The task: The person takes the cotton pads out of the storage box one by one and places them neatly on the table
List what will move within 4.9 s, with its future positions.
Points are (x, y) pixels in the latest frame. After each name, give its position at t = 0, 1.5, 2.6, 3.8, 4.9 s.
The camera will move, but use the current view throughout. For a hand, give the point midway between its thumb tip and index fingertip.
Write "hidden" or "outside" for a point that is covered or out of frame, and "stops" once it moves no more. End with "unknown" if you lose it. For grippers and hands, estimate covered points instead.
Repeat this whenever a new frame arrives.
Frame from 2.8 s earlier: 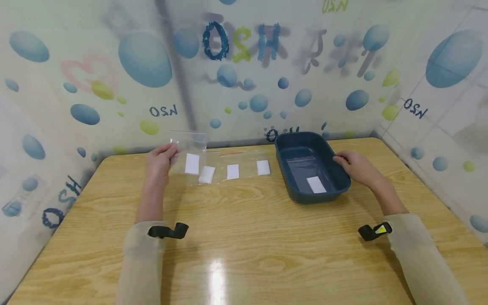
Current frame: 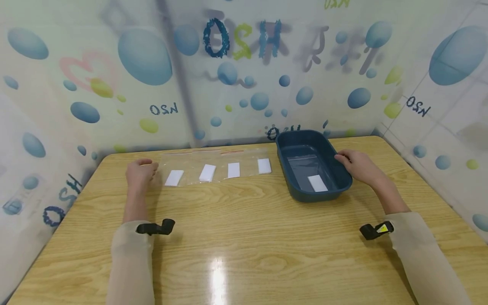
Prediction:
left hand: (150, 162) (171, 142) (201, 139) (239, 141) (282, 145)

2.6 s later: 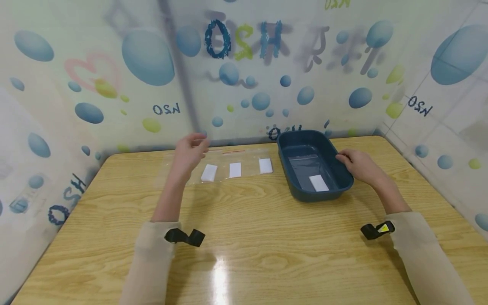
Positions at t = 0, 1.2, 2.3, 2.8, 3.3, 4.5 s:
left hand: (203, 139) (241, 141) (283, 145) (294, 148) (301, 152) (302, 157)

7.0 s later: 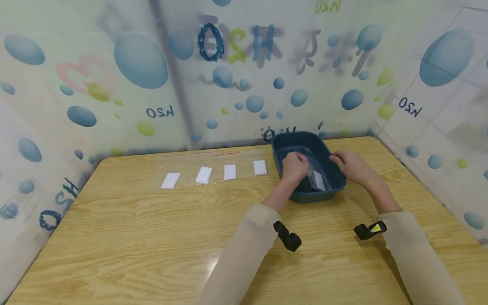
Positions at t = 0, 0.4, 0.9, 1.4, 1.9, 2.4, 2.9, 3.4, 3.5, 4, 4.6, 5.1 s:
clear plastic bag with white cotton pad: (315, 176) (313, 173) (308, 170) (307, 168) (305, 168) (299, 169) (288, 169) (278, 170) (276, 170) (268, 175) (257, 185) (257, 193)
left hand: (303, 166) (307, 159) (306, 154) (303, 151) (298, 150) (290, 150) (278, 150) (265, 152) (263, 153) (253, 160) (246, 173) (239, 181)

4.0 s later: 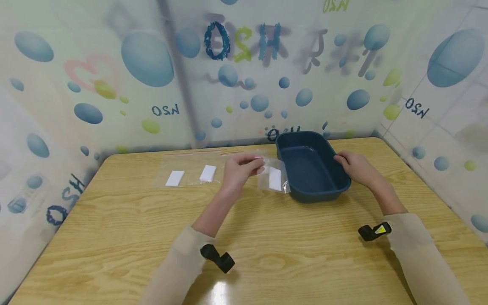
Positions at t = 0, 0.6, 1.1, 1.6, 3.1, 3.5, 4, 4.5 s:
clear plastic bag with white cotton pad: (273, 175) (262, 184) (261, 192) (258, 198) (254, 205) stops
left hand: (258, 159) (250, 172) (243, 180) (238, 189) (232, 195) (231, 195) (227, 189) (228, 182)
right hand: (331, 158) (331, 159) (331, 159) (331, 159) (331, 159) (331, 159) (332, 156) (338, 150)

